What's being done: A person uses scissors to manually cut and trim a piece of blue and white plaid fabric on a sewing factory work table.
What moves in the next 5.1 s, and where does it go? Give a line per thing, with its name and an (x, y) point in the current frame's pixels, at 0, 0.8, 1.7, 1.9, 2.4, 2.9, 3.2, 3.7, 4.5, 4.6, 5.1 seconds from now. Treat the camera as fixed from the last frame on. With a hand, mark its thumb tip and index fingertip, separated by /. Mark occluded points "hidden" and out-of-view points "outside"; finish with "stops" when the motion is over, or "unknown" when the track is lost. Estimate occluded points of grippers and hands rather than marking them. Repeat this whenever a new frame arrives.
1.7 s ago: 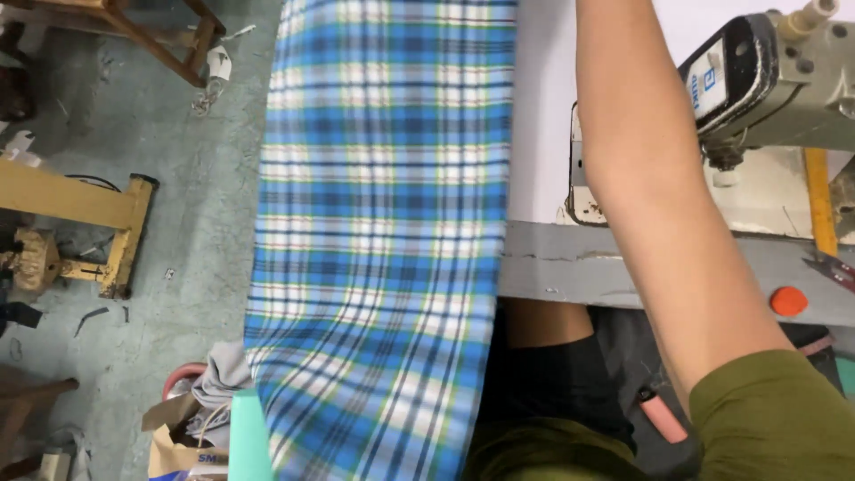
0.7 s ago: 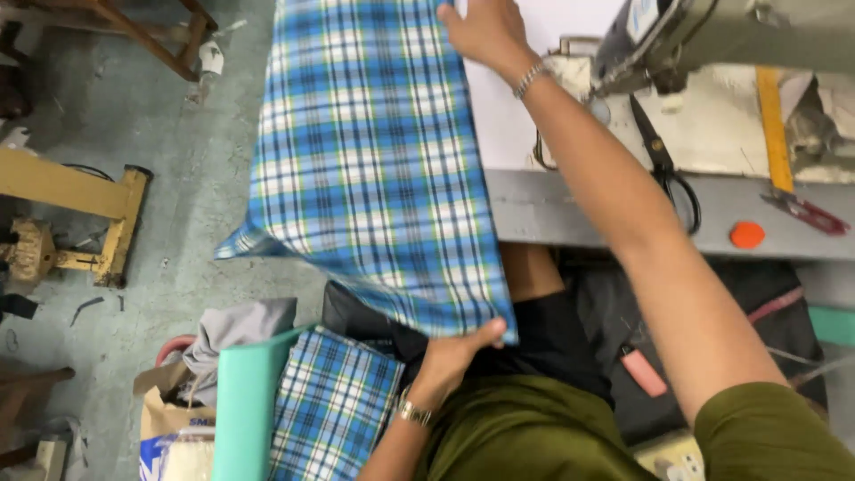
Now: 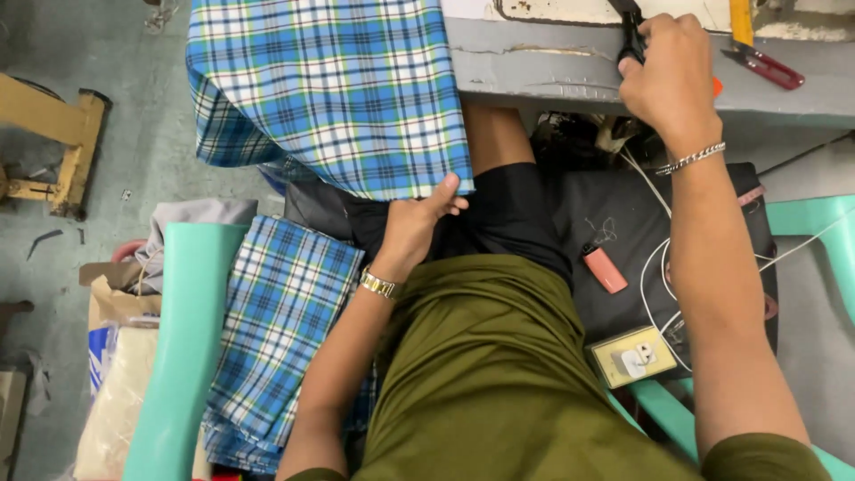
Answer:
large blue and white plaid fabric: (331, 83) (332, 101) (334, 103) (335, 103) (334, 105) (335, 105) (335, 108) (338, 107) (336, 112) stops
black tailor's scissors: (631, 27) (553, 173) (508, 235) (505, 236) (495, 227) (473, 210) (474, 211) (475, 210) (466, 226) stops
left hand: (455, 180)/(448, 210) (460, 159)/(471, 182) (454, 142)/(468, 161) (454, 145)/(466, 164) (456, 152)/(464, 174) (457, 160)/(456, 184) (461, 157)/(457, 183) (466, 153)/(471, 171) (462, 177)/(465, 168) (462, 176)/(463, 174) (463, 188)/(458, 193)
right hand: (626, 61)/(649, 27) (548, 217)/(538, 182) (582, 258)/(500, 270) (575, 258)/(498, 271) (553, 244)/(484, 257) (511, 232)/(452, 240) (505, 231)/(457, 245) (523, 226)/(456, 244) (489, 254)/(452, 260) stops

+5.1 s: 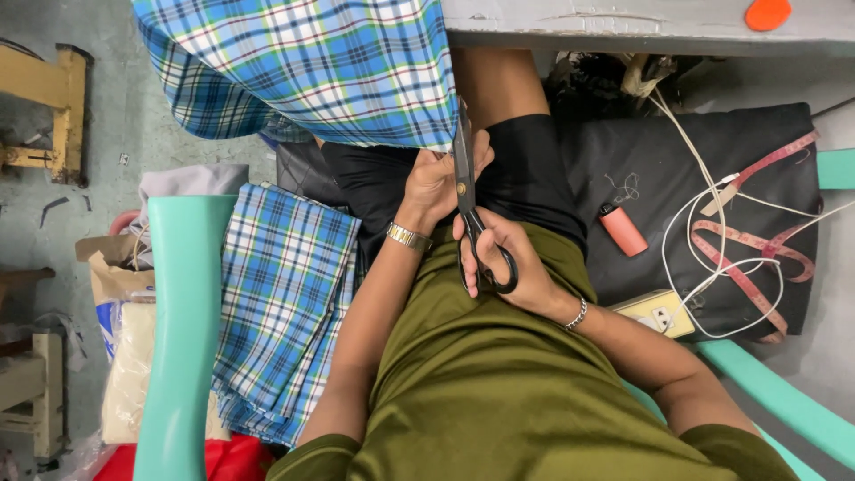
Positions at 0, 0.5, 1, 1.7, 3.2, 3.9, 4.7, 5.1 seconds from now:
large blue and white plaid fabric: (305, 67) (305, 72) (310, 78) (315, 78) (293, 59) (278, 41) (275, 15) (300, 28)
black tailor's scissors: (464, 194) (465, 182) (470, 182) (462, 173) (429, 149) (422, 109) (395, 55) (449, 73)
left hand: (462, 150)/(457, 157) (464, 162)/(475, 128) (472, 171)/(478, 184) (462, 176)/(468, 195) (437, 169)/(462, 184) (398, 137)/(432, 150) (440, 155)/(455, 164) (453, 189)/(449, 226)
right hand: (484, 229)/(452, 237) (500, 212)/(443, 217) (508, 210)/(450, 216) (503, 191)/(443, 209) (440, 177)/(415, 184) (443, 131)/(401, 153) (420, 66)/(371, 105) (484, 66)/(439, 111)

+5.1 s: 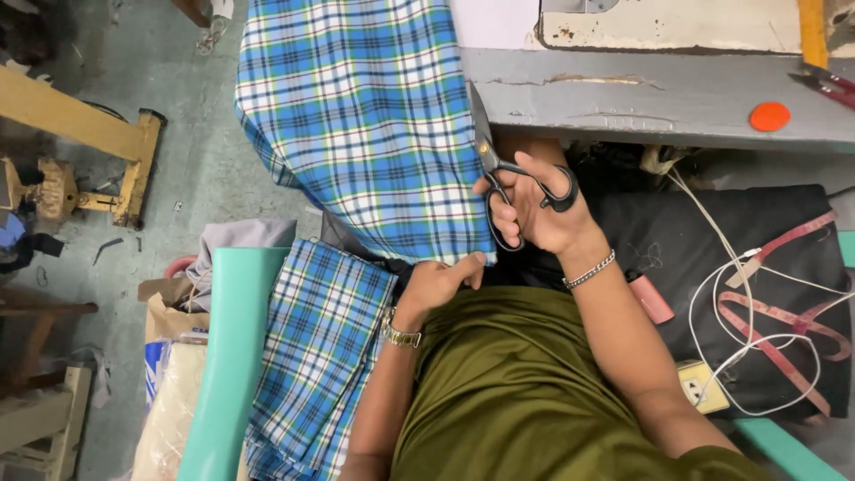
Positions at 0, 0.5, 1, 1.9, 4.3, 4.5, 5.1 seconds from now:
large blue and white plaid fabric: (363, 118) (361, 118) (367, 130) (356, 111) (393, 126) (390, 124) (383, 98)
black tailor's scissors: (488, 158) (476, 163) (469, 164) (516, 169) (543, 192) stops
left hand: (486, 253)/(480, 287) (485, 250)/(488, 293) (400, 72)/(387, 112) (495, 26)/(462, 60) (487, 43)/outside (465, 31)/outside (519, 138)/(492, 58)
right hand: (518, 153)/(477, 188) (477, 192)/(470, 186) (469, 195)/(454, 190) (512, 204)/(494, 200) (543, 217)/(523, 221) stops

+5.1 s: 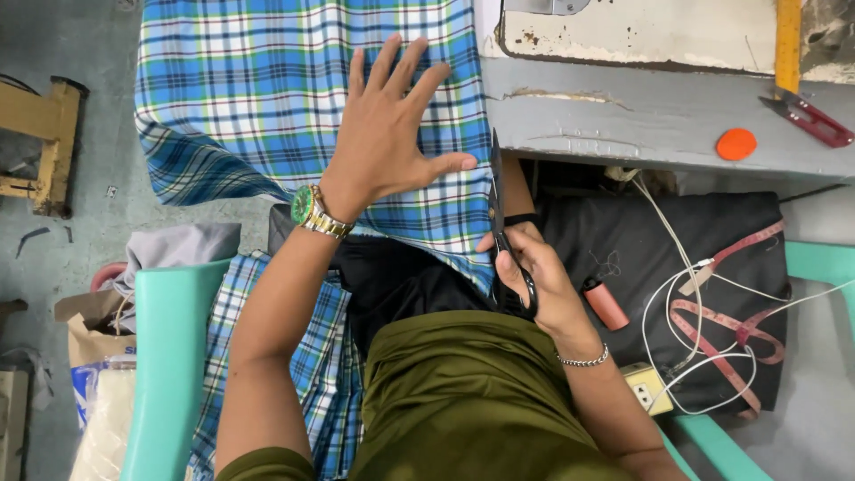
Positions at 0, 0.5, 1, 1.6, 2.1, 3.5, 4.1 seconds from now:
large blue and white plaid fabric: (318, 114) (310, 131) (307, 133) stops
left hand: (477, 165)/(449, 65) (473, 176)/(447, 66) (472, 179)/(444, 66) (469, 181)/(442, 66) (469, 182)/(442, 65) (471, 187)/(438, 67) (471, 173)/(436, 67)

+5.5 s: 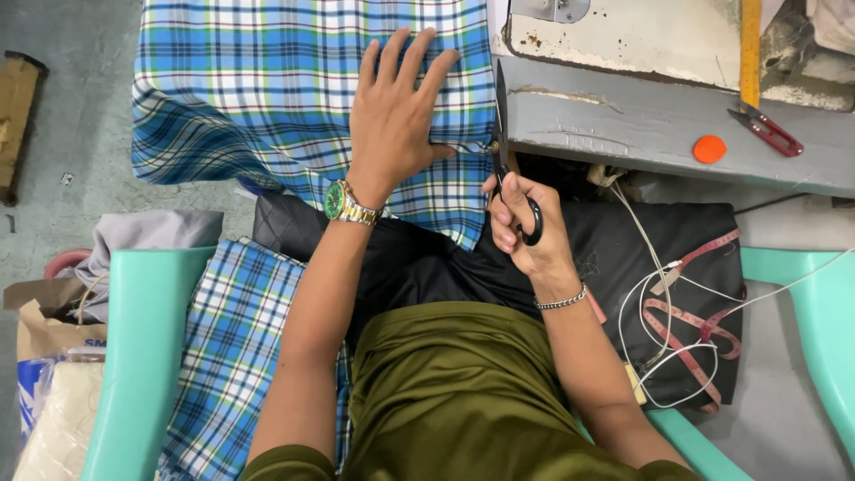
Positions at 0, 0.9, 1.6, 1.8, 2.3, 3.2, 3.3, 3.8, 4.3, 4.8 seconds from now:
large blue and white plaid fabric: (315, 104) (317, 99) (319, 84) (320, 87) (323, 80) (331, 69) (331, 68) (330, 61) (326, 61) (322, 59)
black tailor's scissors: (500, 152) (498, 134) (506, 117) (505, 113) (502, 91) (496, 67) (502, 56) (506, 13) outside outside
left hand: (454, 149)/(454, 57) (453, 149)/(452, 56) (460, 184)/(496, 120) (463, 182)/(498, 122) (468, 177)/(498, 122) (466, 177)/(494, 125) (466, 176)/(495, 126) stops
right hand: (508, 176)/(484, 192) (498, 156)/(484, 175) (519, 129)/(491, 154) (523, 121)/(491, 149) (529, 93)/(488, 128) (516, 72)/(476, 102) (521, 59)/(478, 96) (529, 4)/(484, 54) outside/(478, 35) outside/(481, 22)

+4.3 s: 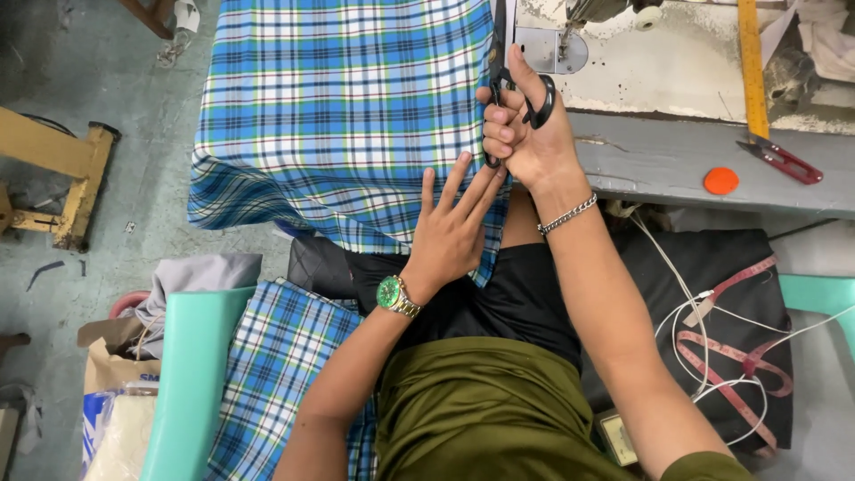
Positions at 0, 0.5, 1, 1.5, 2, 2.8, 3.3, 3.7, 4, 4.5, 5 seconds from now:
large blue and white plaid fabric: (347, 127) (344, 125) (348, 120) (348, 119) (350, 132) (371, 169) (361, 173) (367, 176) stops
black tailor's scissors: (497, 60) (494, 54) (494, 8) (494, 9) (490, 61) (533, 201) (532, 202) (565, 261) (588, 306) (603, 340) (614, 349)
left hand: (475, 212)/(502, 171) (472, 215)/(503, 170) (479, 216)/(506, 170) (481, 198)/(500, 167) (477, 287)/(489, 220) (490, 226)/(508, 201) (492, 222)/(513, 187) (527, 240)/(533, 217) (588, 293)/(597, 268) (619, 344)/(625, 318) (622, 345)/(631, 316)
right hand: (512, 53)/(479, 96) (504, 45)/(482, 84) outside/(478, 41) outside/(485, 40) (476, 60)/(475, 103) (541, 218)/(516, 227) (539, 220)/(518, 231) (586, 306)/(537, 279) (627, 402)/(575, 299) (645, 464)/(576, 315) outside/(574, 340)

